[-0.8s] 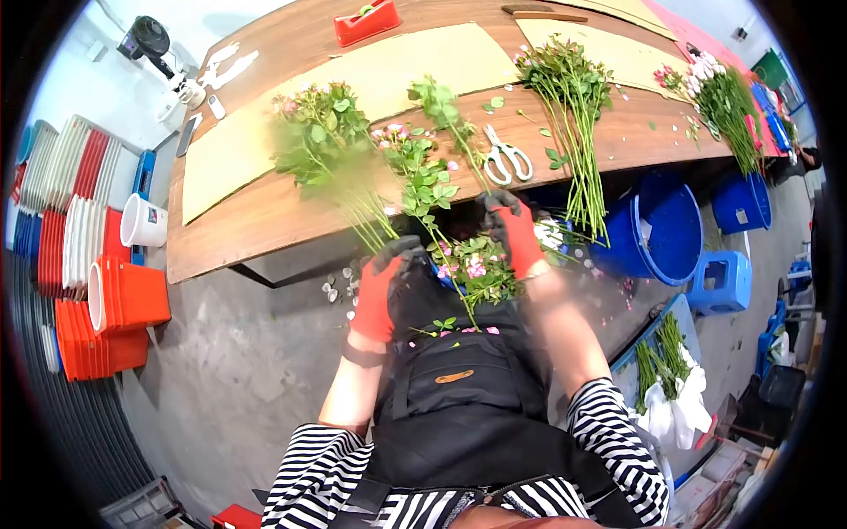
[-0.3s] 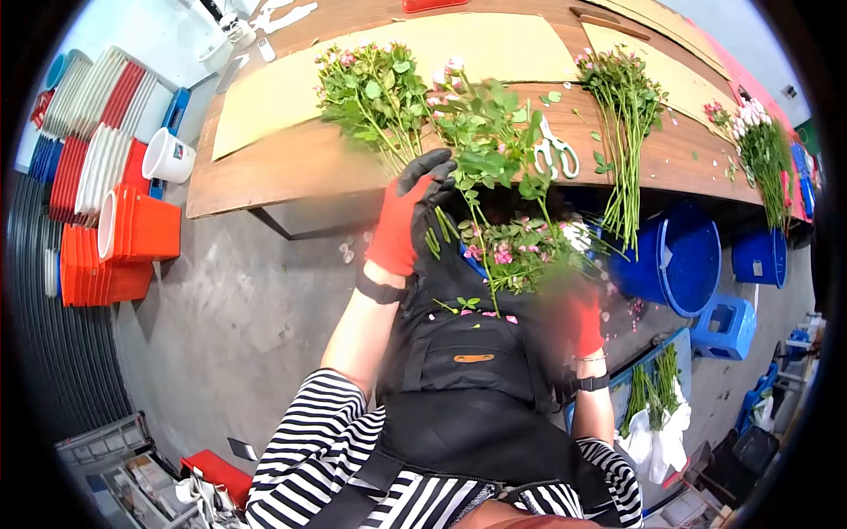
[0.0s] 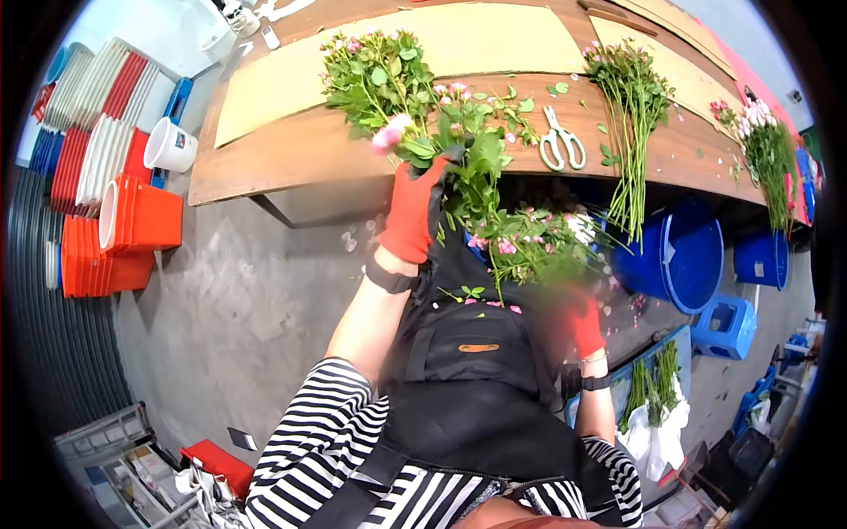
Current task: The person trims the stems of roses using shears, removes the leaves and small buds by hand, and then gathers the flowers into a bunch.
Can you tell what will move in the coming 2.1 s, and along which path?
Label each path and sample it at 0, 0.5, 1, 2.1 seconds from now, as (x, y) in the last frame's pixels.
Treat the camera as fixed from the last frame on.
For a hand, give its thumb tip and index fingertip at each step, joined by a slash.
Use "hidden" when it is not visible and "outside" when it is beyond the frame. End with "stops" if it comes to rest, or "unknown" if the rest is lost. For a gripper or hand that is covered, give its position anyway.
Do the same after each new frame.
leafy pink rose stem: (450, 156) (478, 186) (448, 181) (443, 183)
left hand: (438, 156)/(440, 147) (480, 219)/(476, 181) (450, 199)/(434, 172) (453, 214)/(452, 184)
right hand: (557, 308)/(558, 287) (506, 253)/(506, 219) (517, 271)/(536, 208) (536, 269)/(541, 214)

